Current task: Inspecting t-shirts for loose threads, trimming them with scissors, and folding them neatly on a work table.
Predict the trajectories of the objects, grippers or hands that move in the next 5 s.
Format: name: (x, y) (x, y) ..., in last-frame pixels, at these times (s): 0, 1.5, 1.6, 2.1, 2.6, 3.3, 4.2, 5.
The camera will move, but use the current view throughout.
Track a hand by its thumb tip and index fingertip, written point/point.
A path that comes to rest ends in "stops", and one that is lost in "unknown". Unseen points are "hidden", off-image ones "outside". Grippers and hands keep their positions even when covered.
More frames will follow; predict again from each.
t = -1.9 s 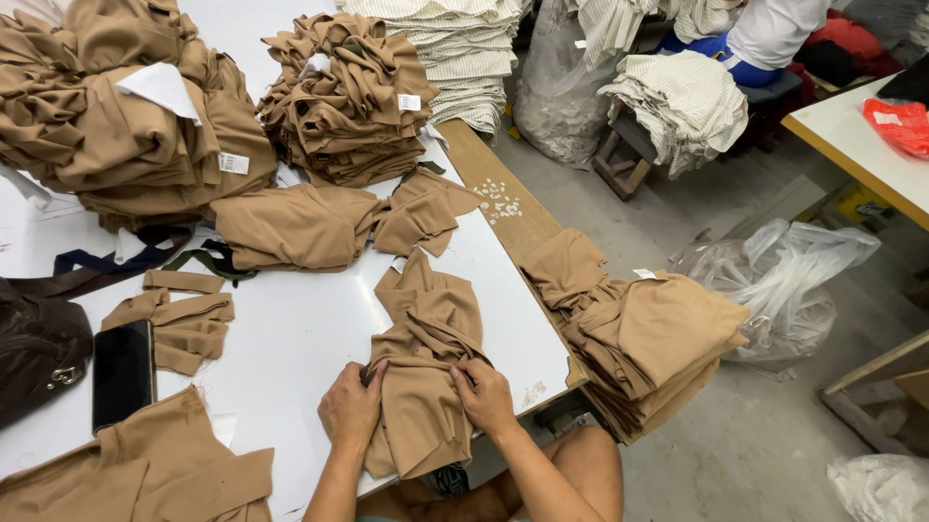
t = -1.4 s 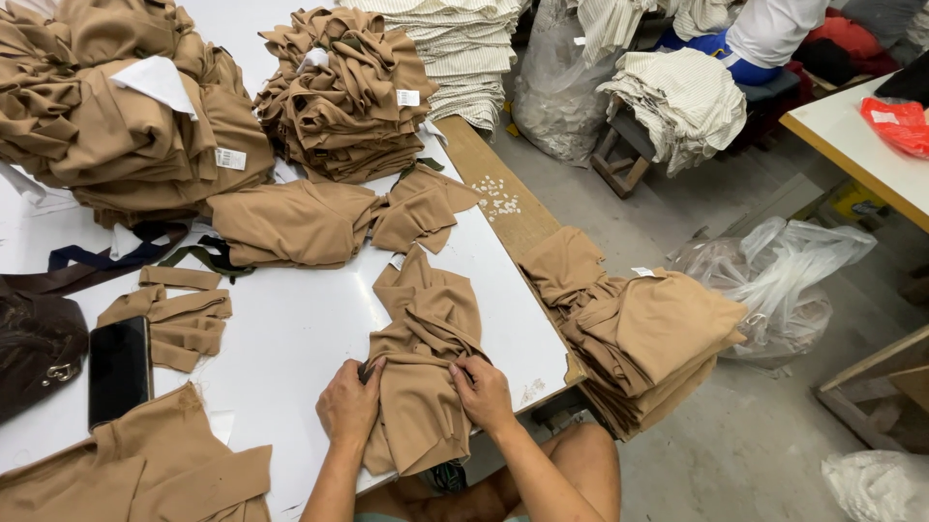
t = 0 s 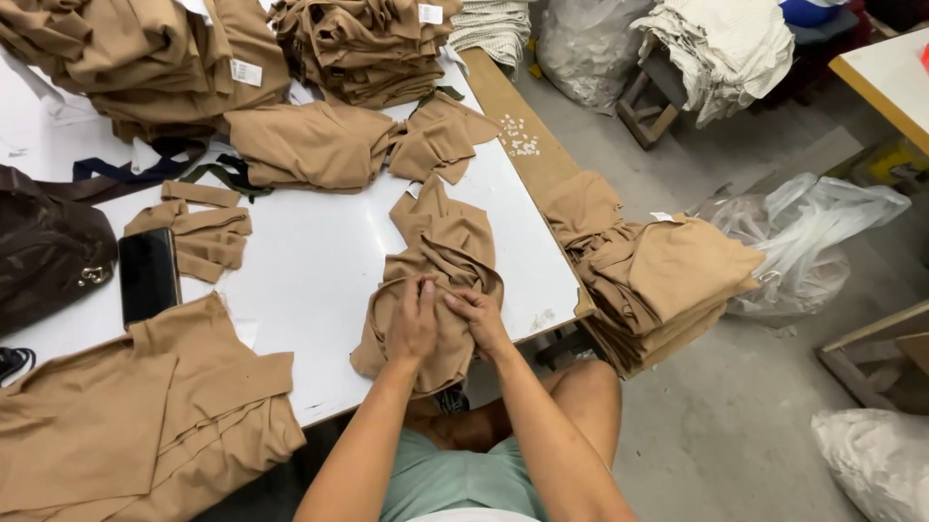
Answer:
left hand: (427, 283)/(436, 278) (449, 318)/(441, 296) (447, 318)/(442, 295) (450, 318)/(442, 294) (448, 316)/(441, 295) stops
right hand: (441, 295)/(438, 290) (463, 304)/(452, 298) (459, 303)/(449, 297) (459, 300)/(449, 297) (458, 301)/(448, 298) (459, 302)/(449, 299) (444, 314)/(438, 300) (449, 302)/(443, 295)

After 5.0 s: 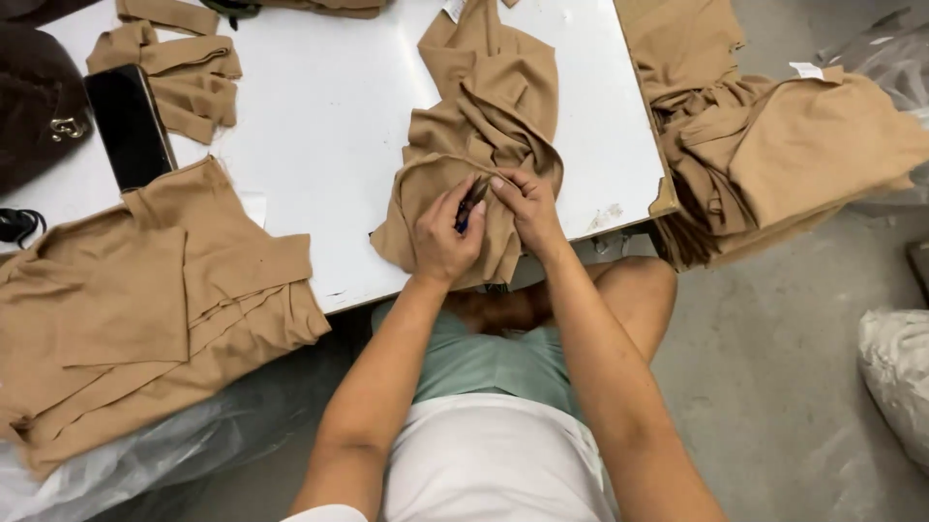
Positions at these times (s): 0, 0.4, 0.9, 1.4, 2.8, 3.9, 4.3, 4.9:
blue-handled thread snips: (470, 203) (473, 205) (474, 204) (474, 209) (461, 205) (438, 204) (478, 190) hidden
left hand: (481, 203)/(472, 172) (484, 202)/(475, 174) (485, 201)/(478, 176) (490, 206)/(481, 179) (476, 200)/(469, 173) (458, 189)/(452, 188) (495, 183)/(492, 177) (493, 185)/(493, 178)

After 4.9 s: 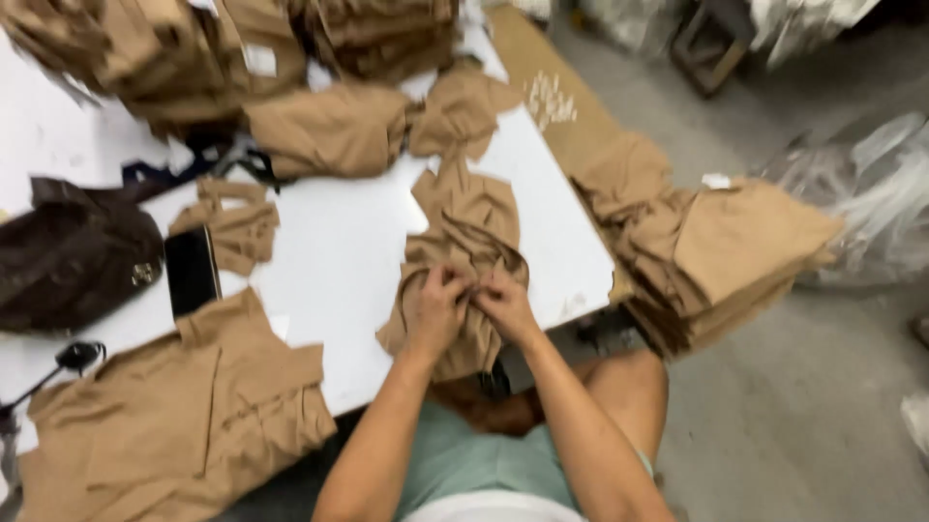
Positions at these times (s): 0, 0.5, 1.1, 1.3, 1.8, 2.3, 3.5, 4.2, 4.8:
left hand: (474, 290)/(473, 285) (471, 286)/(467, 282) (469, 283)/(464, 285) (463, 287)/(456, 292) (476, 302)/(469, 294) (482, 298)/(472, 301) (448, 283)/(452, 294) (415, 277)/(410, 282) (443, 291)/(438, 289)

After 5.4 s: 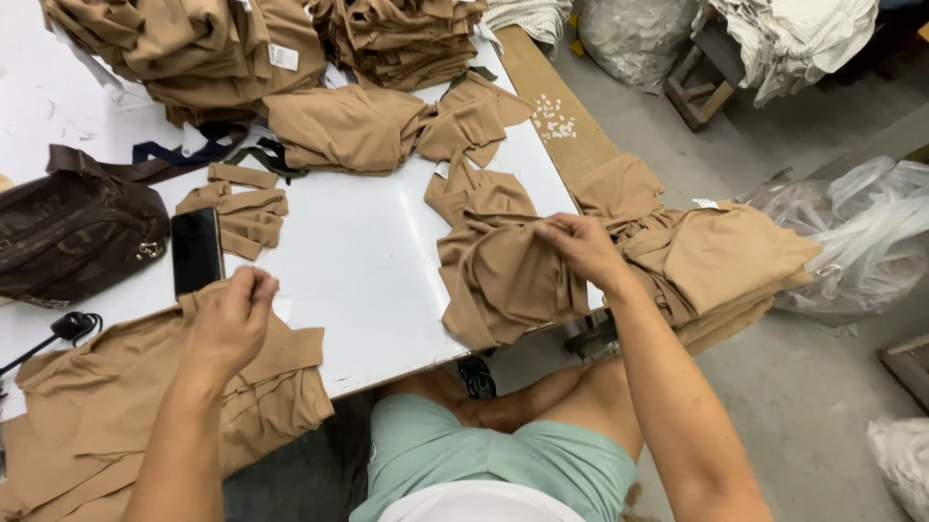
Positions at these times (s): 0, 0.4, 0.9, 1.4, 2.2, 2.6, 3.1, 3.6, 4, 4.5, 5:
tan t-shirt: (504, 261) (492, 264) (494, 267) (492, 263) (486, 253) (487, 258) (489, 257) (492, 265) (487, 267) (489, 259) (495, 264)
blue-handled thread snips: hidden hidden hidden hidden (435, 305) (410, 289) hidden hidden hidden (402, 279) (350, 265)
left hand: (275, 286)/(267, 288) (453, 302)/(444, 302) (481, 269)/(474, 265) (434, 244)/(435, 256) (457, 265)/(461, 275) (408, 240)/(416, 256) (430, 311)/(441, 302) (393, 302)/(407, 295) (386, 279)/(390, 303) (393, 229)/(404, 238) (338, 213)/(351, 219)
right hand: (533, 229)/(528, 233) (514, 241)/(503, 242) (491, 265)/(483, 264) (447, 169)/(436, 145) (477, 293)/(475, 291) (475, 299)/(471, 297) (469, 299)/(487, 301) (508, 286)/(524, 287) (487, 269)/(487, 268) (468, 284)/(488, 300) (526, 282)/(537, 296)

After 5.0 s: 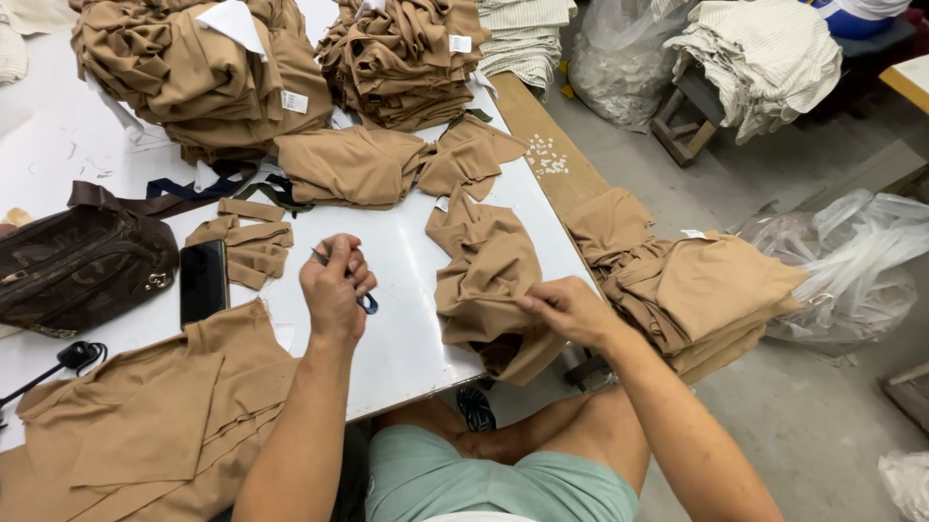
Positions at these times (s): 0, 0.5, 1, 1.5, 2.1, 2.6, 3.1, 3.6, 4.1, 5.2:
blue-handled thread snips: (353, 286) (393, 288) hidden hidden (397, 286) (385, 272) (411, 280) hidden hidden hidden
left hand: (343, 237)/(354, 242) (399, 240)/(411, 248) (438, 298)/(439, 302) (403, 282)/(408, 283) (386, 240)/(397, 243) (372, 221)/(384, 223) (407, 228)/(421, 232) (448, 267)/(448, 276) (425, 305)/(424, 316) (424, 274)/(430, 296)
right hand: (520, 302)/(531, 316) (456, 339)/(459, 303) (488, 313)/(495, 305) (475, 305)/(490, 314) (479, 304)/(491, 307) (499, 294)/(506, 288) (458, 307)/(461, 304) (473, 299)/(488, 306) (532, 293)/(554, 304) (506, 289)/(518, 302)

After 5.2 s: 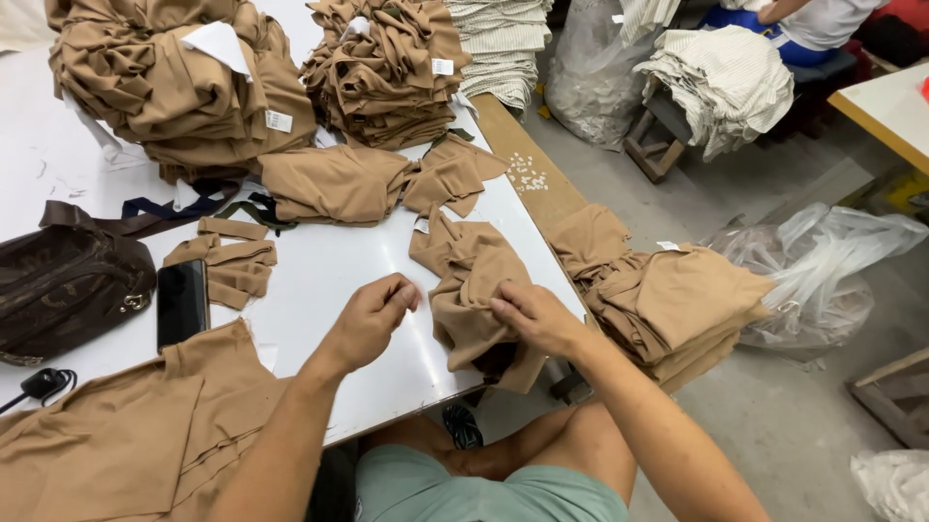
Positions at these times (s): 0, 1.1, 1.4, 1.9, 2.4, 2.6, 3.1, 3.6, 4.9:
tan t-shirt: (482, 293) (470, 301) (473, 297) (466, 299) (466, 294) (467, 294) (470, 296) (479, 302) (502, 289)
blue-handled thread snips: hidden (370, 285) (421, 283) (354, 286) hidden hidden hidden hidden hidden
left hand: (407, 288)/(414, 310) (356, 227)/(366, 246) (414, 220)/(426, 242) (343, 225)/(353, 243) (457, 280)/(452, 292) (428, 247)/(432, 268) (420, 240)/(421, 257) (400, 232)/(405, 251) (436, 271)/(404, 271)
right hand: (490, 301)/(501, 315) (513, 301)/(537, 319) (414, 325)/(426, 288) (486, 298)/(504, 310) (469, 266)/(473, 282) (494, 264)/(522, 291) (525, 251)/(524, 249) (507, 282)/(512, 291) (538, 208)/(541, 227)

